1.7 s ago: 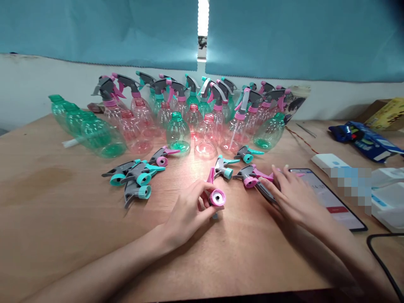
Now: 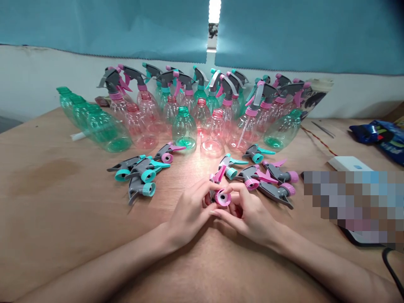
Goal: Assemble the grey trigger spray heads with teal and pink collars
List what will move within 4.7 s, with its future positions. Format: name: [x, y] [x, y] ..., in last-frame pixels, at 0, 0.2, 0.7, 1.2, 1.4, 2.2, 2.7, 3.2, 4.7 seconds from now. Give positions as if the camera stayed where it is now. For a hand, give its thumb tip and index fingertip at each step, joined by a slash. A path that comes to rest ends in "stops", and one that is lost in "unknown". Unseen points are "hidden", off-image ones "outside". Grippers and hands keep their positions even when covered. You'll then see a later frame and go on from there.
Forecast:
grey spray head with pink collar: [219, 194] [221, 194] [221, 194] [219, 190] [220, 190] [224, 198] [229, 202] [227, 199] [224, 203]
small white gasket: [223, 198] [223, 199] [228, 194] [232, 189] [242, 179] [237, 203] [237, 204] [230, 203] hidden
left hand: [220, 204]/[224, 195] [222, 205]/[225, 196] [226, 205]/[229, 197] [216, 199]/[224, 190] [216, 199]/[224, 190] [220, 209]/[231, 198] [230, 217]/[235, 202] [238, 218]/[234, 202] [224, 214]/[230, 201]
right hand: [216, 212]/[222, 198] [218, 210]/[221, 197] [223, 204]/[224, 210] [230, 193]/[238, 197] [239, 183]/[245, 180] [235, 193]/[237, 214] [243, 193]/[246, 210] [240, 201]/[246, 208] [240, 213]/[238, 209]

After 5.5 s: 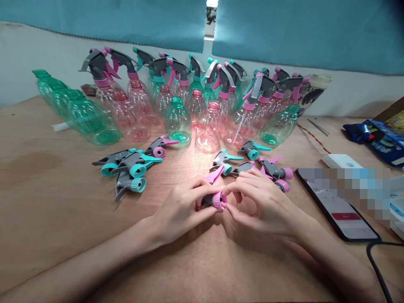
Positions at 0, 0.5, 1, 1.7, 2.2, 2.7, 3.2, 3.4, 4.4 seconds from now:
grey spray head with pink collar: [213, 197] [210, 192] [213, 196] [204, 176] [246, 164] [251, 162] stops
grey spray head with pink collar: [158, 147] [158, 147] [158, 147] [158, 147] [158, 147] [158, 147] [156, 151] [157, 153] [202, 194]
small white gasket: [221, 202] [219, 200] [218, 199] [208, 178] hidden hidden hidden hidden hidden
left hand: [215, 208]/[225, 195] [214, 202]/[223, 190] [214, 205]/[223, 194] [207, 188]/[212, 174] [240, 168]/[256, 158] [165, 164]/[175, 162] [153, 153]/[165, 155] [156, 154]/[165, 154] [209, 206]/[213, 191]
right hand: [229, 203]/[223, 200] [225, 196]/[221, 196] [223, 203]/[219, 197] [225, 202]/[232, 213] [231, 220]/[232, 231] [224, 219]/[224, 227] [219, 208]/[225, 222] [218, 208]/[223, 220] [217, 200]/[217, 199]

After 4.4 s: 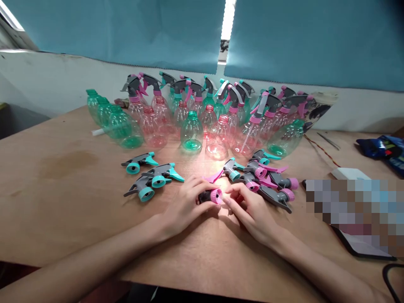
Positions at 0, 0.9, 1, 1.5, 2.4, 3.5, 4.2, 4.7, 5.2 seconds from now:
grey spray head with pink collar: [211, 194] [215, 195] [215, 196] [214, 195] [211, 190] [215, 195] [217, 199] stops
small white gasket: [218, 196] [218, 199] [218, 200] [224, 206] [225, 188] [224, 199] [221, 202] stops
left hand: [216, 205]/[220, 192] [215, 204]/[221, 194] [215, 203]/[223, 195] [218, 205]/[223, 196] [212, 200]/[217, 189] [220, 206]/[225, 192] [220, 210]/[226, 196] [221, 210]/[228, 196] [222, 211]/[228, 199]
right hand: [224, 200]/[223, 199] [217, 216]/[217, 199] [217, 216]/[218, 200] [215, 214]/[217, 203] [231, 190]/[229, 189] [228, 198]/[228, 201] [236, 202]/[233, 191] [231, 209]/[227, 195] [230, 210]/[224, 195]

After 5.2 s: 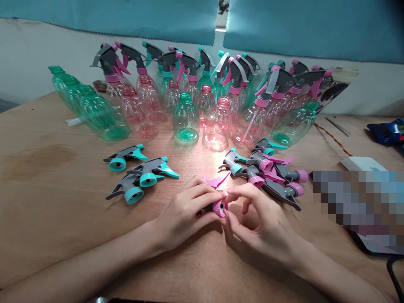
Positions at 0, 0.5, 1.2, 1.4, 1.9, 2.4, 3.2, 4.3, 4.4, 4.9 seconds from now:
grey spray head with pink collar: [216, 204] [215, 203] [216, 202] [215, 200] [215, 198] [207, 190] [259, 153] [280, 155] stops
grey spray head with teal collar: [127, 189] [127, 189] [127, 189] [127, 189] [127, 189] [127, 189] hidden [114, 206] [121, 207] [130, 232]
grey spray head with teal collar: [151, 171] [151, 171] [151, 171] [151, 171] [151, 171] [151, 171] [151, 171] [151, 171] [152, 176] [160, 171]
left hand: [223, 214]/[231, 201] [223, 216]/[228, 200] [225, 216]/[230, 202] [223, 209]/[228, 197] [224, 210]/[228, 199] [218, 202]/[224, 187] [280, 178]/[288, 160] [125, 216]/[135, 197] [130, 217]/[138, 200] [133, 250]/[139, 233]
right hand: [233, 212]/[226, 197] [230, 214]/[224, 194] [230, 211]/[225, 193] [233, 205]/[232, 190] [230, 206]/[225, 199] [234, 202]/[226, 194] outside/[246, 255] [179, 205]/[172, 194] [158, 201]/[148, 184] [148, 184]/[153, 176]

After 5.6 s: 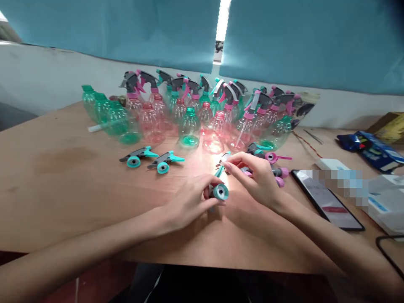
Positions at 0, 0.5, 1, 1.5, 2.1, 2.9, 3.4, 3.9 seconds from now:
grey spray head with teal collar: [218, 189] [228, 174] [229, 173] [226, 174] [227, 175] [226, 173] [227, 173] [224, 170]
small white gasket: [221, 192] [229, 178] [229, 178] [227, 179] [229, 179] [228, 177] [229, 177] [226, 174]
left hand: [223, 201]/[225, 192] [229, 184]/[234, 175] [231, 184]/[233, 174] [223, 185]/[226, 174] [225, 184]/[231, 175] [225, 182]/[232, 172] [229, 182]/[232, 173] [220, 180]/[226, 170]
right hand: [226, 166]/[226, 171] [242, 169]/[240, 173] [232, 189]/[233, 174] [228, 193]/[230, 176] [228, 198]/[229, 177] [228, 195]/[230, 175] [229, 200]/[228, 177] [229, 199]/[225, 174]

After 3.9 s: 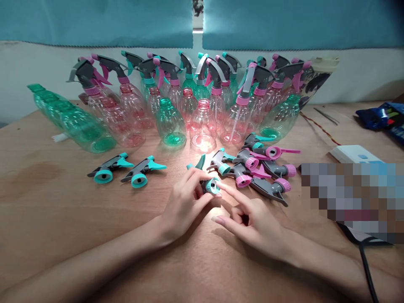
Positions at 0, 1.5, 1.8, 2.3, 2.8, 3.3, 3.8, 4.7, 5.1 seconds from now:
grey spray head with teal collar: [210, 183] [219, 194] [221, 196] [219, 196] [218, 195] [206, 178] [210, 184] [221, 201] [221, 198]
small white gasket: [215, 185] [224, 197] hidden hidden hidden [232, 192] [228, 192] [227, 205] [226, 202]
left hand: [209, 191]/[215, 181] [221, 205]/[228, 197] [223, 204]/[227, 199] [223, 204]/[230, 198] [226, 208]/[229, 194] [216, 193]/[216, 180] [216, 196]/[218, 186] [228, 214]/[232, 202] [227, 212]/[233, 196]
right hand: [217, 221]/[214, 184] [219, 213]/[220, 195] [219, 214]/[220, 204] [227, 200]/[228, 211] [230, 199]/[223, 205] [241, 189]/[232, 195] [229, 195]/[235, 190] [228, 205]/[228, 205] [238, 204]/[237, 186]

